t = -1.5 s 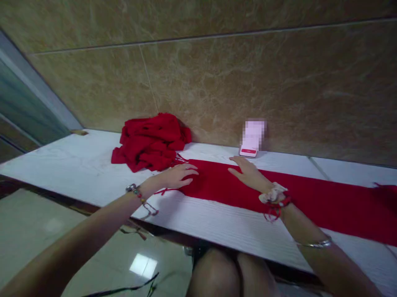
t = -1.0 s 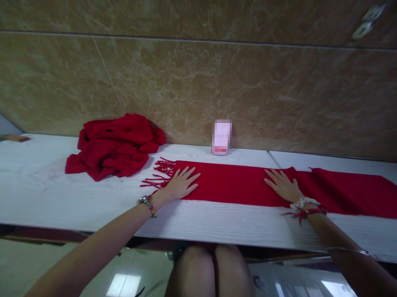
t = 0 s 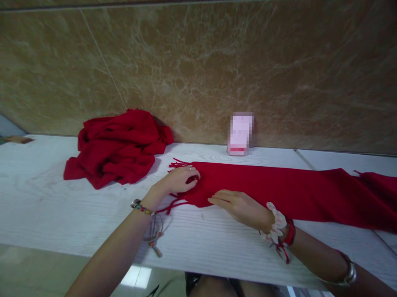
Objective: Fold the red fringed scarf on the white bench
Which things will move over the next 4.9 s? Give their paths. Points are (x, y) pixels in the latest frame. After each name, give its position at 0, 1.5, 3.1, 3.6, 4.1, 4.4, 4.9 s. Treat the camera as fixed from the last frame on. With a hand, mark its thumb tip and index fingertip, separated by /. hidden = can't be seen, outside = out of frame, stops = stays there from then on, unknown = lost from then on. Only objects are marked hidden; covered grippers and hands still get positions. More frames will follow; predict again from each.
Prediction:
left hand: (195, 181)/(198, 181) (189, 174)/(191, 172) (177, 187)/(181, 188) (182, 185)/(189, 186) (180, 178)/(179, 178) (176, 180)/(177, 182) (168, 172)/(172, 170)

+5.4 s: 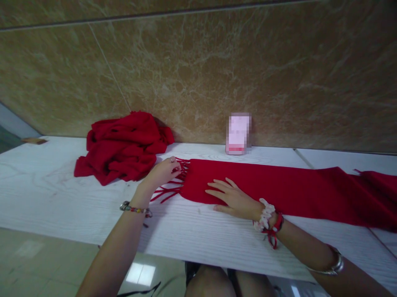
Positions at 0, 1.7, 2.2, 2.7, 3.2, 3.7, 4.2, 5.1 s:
left hand: (179, 171)/(179, 173) (161, 174)/(164, 175) (157, 182)/(161, 185) (163, 183)/(169, 188) (163, 181)/(167, 186) (169, 184)/(172, 188) (161, 178)/(165, 181) (161, 170)/(166, 170)

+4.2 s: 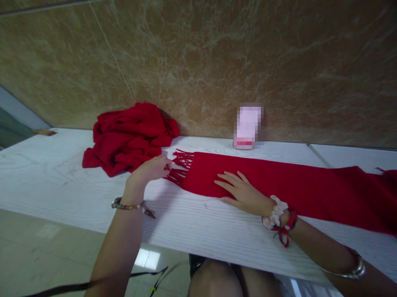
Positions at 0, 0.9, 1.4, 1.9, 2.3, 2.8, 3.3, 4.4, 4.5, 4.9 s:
red fringed scarf: (295, 191) (295, 190) (295, 189) (293, 188) stops
left hand: (166, 172)/(170, 175) (166, 164)/(171, 164) (171, 163)/(179, 163) (171, 161)/(176, 160) (174, 164)/(179, 162) (172, 166)/(178, 165) (168, 167)/(170, 169) (168, 156)/(174, 157) (175, 158)/(183, 157) (170, 158)/(178, 156)

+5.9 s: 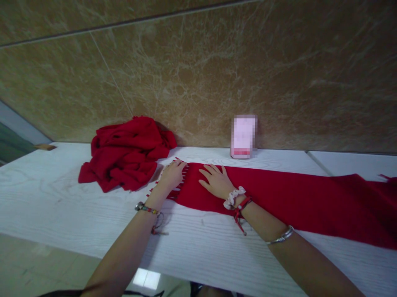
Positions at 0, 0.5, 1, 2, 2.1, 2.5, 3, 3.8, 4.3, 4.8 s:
red fringed scarf: (291, 200) (291, 201) (291, 200) (293, 201) (292, 201) (293, 201) (296, 202) (328, 206) (316, 204) (322, 206)
left hand: (174, 168)/(182, 164) (175, 168)/(178, 163) (185, 166)/(188, 166) (167, 157)/(172, 159) (171, 158)/(177, 159) (174, 158)/(179, 156) (179, 176)/(184, 169) (188, 187)/(193, 176) (189, 187)/(193, 176) (193, 200)/(209, 193)

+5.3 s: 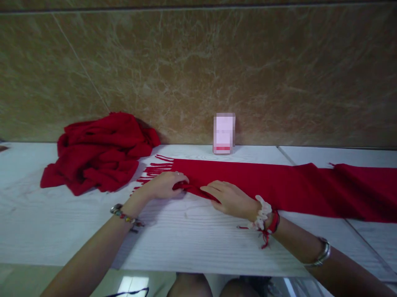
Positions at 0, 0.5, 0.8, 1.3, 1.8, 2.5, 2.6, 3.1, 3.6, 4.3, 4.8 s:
red fringed scarf: (277, 189) (272, 187) (269, 187) (263, 185) (262, 184) (259, 186) (259, 186) (256, 187) (255, 188) stops
left hand: (180, 188)/(188, 185) (179, 185)/(185, 185) (171, 185)/(181, 182) (171, 183)/(177, 184) (173, 185)/(176, 185) (163, 189)/(167, 193) (163, 189)/(167, 194) (161, 207)/(169, 203) (160, 209)/(170, 203) (160, 209)/(170, 203) (158, 209)/(167, 205)
right hand: (211, 199)/(200, 188) (205, 193)/(202, 190) (204, 192)/(206, 194) (188, 194)/(188, 190) (189, 189)/(191, 191) (186, 195)/(189, 199) (187, 195)/(187, 199) (181, 195)/(175, 190) (176, 194)/(166, 190) (175, 171)/(169, 167) (170, 178)/(164, 171)

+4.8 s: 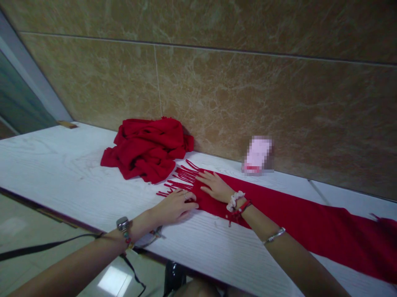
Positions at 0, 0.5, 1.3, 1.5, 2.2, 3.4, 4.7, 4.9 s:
red fringed scarf: (293, 221) (297, 222) (301, 222) (309, 224) (320, 228) (309, 230) (274, 229) (275, 230)
left hand: (190, 211)/(197, 209) (193, 191)/(198, 196) (194, 204)/(201, 182) (194, 203)/(200, 182) (229, 195)/(228, 181) (206, 187)/(210, 180) (224, 201)/(228, 192) (227, 199)/(231, 193)
right hand: (202, 184)/(196, 176) (203, 195)/(202, 178) (210, 198)/(212, 183) (240, 200)/(238, 187) (285, 212)/(282, 198) (341, 233)/(328, 216) (304, 230)/(298, 213) (310, 227)/(303, 209)

